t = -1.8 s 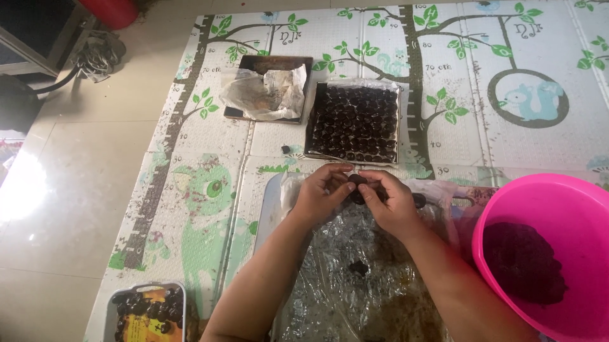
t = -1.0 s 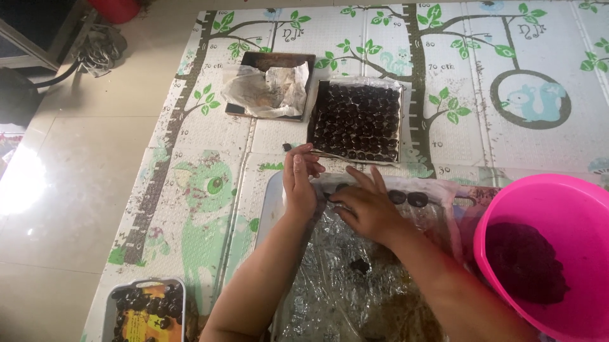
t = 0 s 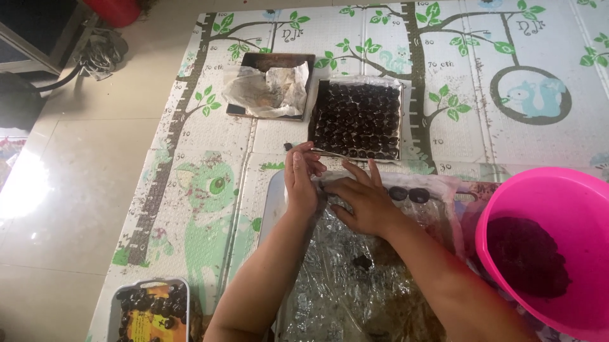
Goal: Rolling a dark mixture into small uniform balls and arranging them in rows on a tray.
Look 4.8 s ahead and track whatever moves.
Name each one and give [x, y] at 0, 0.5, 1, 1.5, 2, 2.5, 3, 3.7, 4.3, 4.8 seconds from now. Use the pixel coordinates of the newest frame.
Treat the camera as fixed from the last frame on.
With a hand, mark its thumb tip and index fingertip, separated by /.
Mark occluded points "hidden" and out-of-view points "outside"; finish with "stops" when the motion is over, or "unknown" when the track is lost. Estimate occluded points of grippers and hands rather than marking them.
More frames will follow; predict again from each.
small lump of dark dough: [362, 262] [362, 262] [362, 262] [346, 230] [355, 182] [360, 185] [349, 180] [352, 184] stops
left hand: [294, 154]/[310, 144] [294, 153]/[310, 143] [292, 153]/[308, 144] [301, 156]/[316, 147] [363, 190]/[363, 164] [362, 187]/[366, 169] [365, 187]/[360, 175] [356, 189]/[364, 177] [371, 193]/[368, 190] [368, 189]/[367, 176]
right hand: [332, 206]/[327, 191] [332, 207]/[328, 186] [346, 247]/[343, 225] [347, 239]/[341, 226] [367, 182]/[366, 171] [370, 181]/[365, 179] [386, 229]/[394, 199] [551, 281]/[557, 270] [570, 255]/[580, 233] [388, 227]/[387, 214]

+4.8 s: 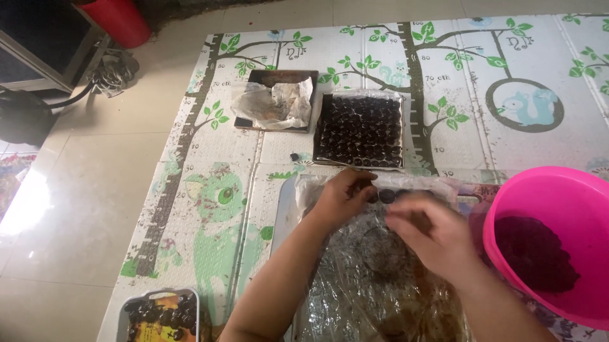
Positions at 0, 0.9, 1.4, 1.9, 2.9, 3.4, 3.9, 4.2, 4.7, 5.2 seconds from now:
small lump of dark dough: [357, 188] [375, 188] [376, 191] [377, 189] [371, 189] [366, 191] [371, 187] [369, 183] stops
left hand: [372, 191]/[371, 178] [362, 185]/[372, 183] [368, 188]/[373, 195] [365, 185]/[370, 183] [365, 190]/[363, 183] [360, 184]/[357, 192] [369, 196]/[362, 192] [368, 191]/[361, 175] [364, 184]/[363, 186] [371, 195]/[364, 180]
right hand: [393, 223]/[392, 210] [360, 191]/[369, 177] [358, 197]/[365, 173] [362, 193]/[371, 175] [366, 191]/[364, 171] [362, 200]/[360, 172] [371, 191]/[368, 175] [367, 195]/[370, 169] [374, 191]/[373, 174] [377, 187]/[373, 179]

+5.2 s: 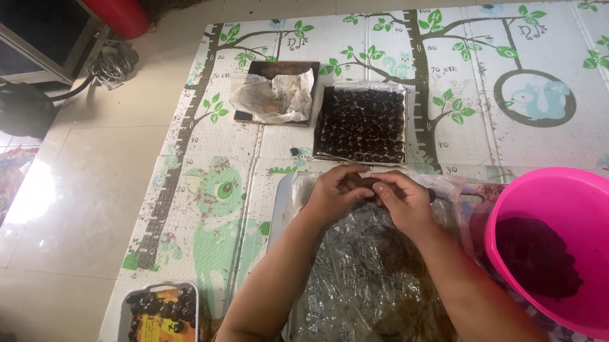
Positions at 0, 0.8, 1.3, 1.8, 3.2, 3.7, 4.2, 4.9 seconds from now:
left hand: [371, 193]/[364, 178] [358, 178]/[358, 176] [374, 199]/[372, 188] [370, 194]/[367, 183] [367, 191]/[368, 181] [361, 180]/[360, 168] [360, 179]/[357, 163] [363, 188]/[368, 169]
right hand: [378, 186]/[374, 177] [375, 186]/[378, 168] [374, 189]/[375, 176] [377, 184]/[373, 176] [374, 185]/[374, 178] [369, 189]/[368, 167] [365, 192]/[369, 165] [373, 185]/[372, 178]

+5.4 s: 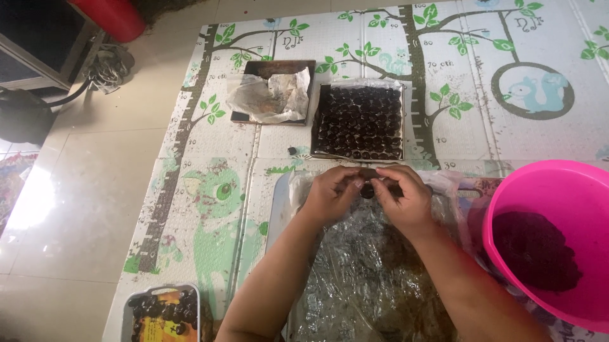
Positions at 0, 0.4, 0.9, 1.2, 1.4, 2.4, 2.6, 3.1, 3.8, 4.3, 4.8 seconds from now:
small lump of dark dough: [368, 175] [367, 182] [363, 185] [363, 187] [363, 182] [366, 184] [360, 187] [367, 181] stops
right hand: [377, 179]/[379, 166] [377, 181]/[368, 171] [366, 188]/[362, 175] [365, 189]/[362, 181] [361, 194]/[365, 173] [367, 186]/[366, 175] [364, 192]/[362, 176] [378, 177]/[373, 176] [369, 184]/[366, 172] [371, 182]/[373, 175] [370, 183]/[373, 176]

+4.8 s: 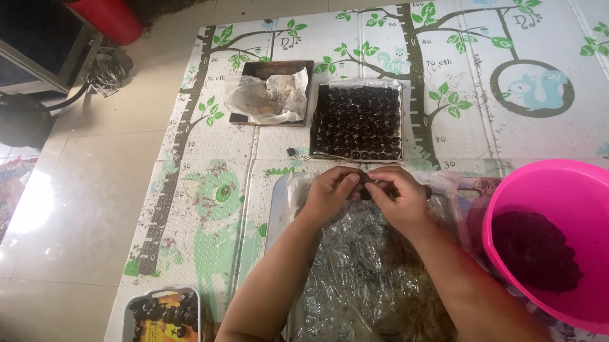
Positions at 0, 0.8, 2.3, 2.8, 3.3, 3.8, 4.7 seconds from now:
left hand: [353, 175]/[359, 174] [359, 179]/[356, 168] [360, 184]/[363, 172] [364, 188]/[366, 179] [362, 184]/[368, 192] [362, 185]/[361, 166] [357, 183]/[342, 146]
right hand: [369, 183]/[372, 175] [374, 180]/[375, 168] [359, 189]/[358, 172] [360, 187]/[357, 172] [356, 193]/[357, 175] [369, 180]/[368, 168] [367, 181]/[369, 171]

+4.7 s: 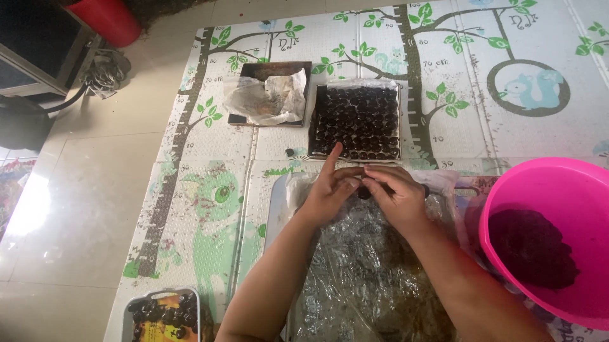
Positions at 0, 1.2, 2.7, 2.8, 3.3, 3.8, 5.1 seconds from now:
left hand: [355, 182]/[340, 146] [356, 179]/[354, 161] [327, 178]/[365, 162] [321, 190]/[380, 175] [291, 212]/[374, 200] [324, 270]/[366, 221] [293, 195]/[356, 189]
right hand: [364, 180]/[367, 170] [352, 196]/[359, 171] [413, 273]/[421, 268] [383, 293]/[378, 251] outside/[327, 247] outside/[328, 254] [330, 281]/[343, 170]

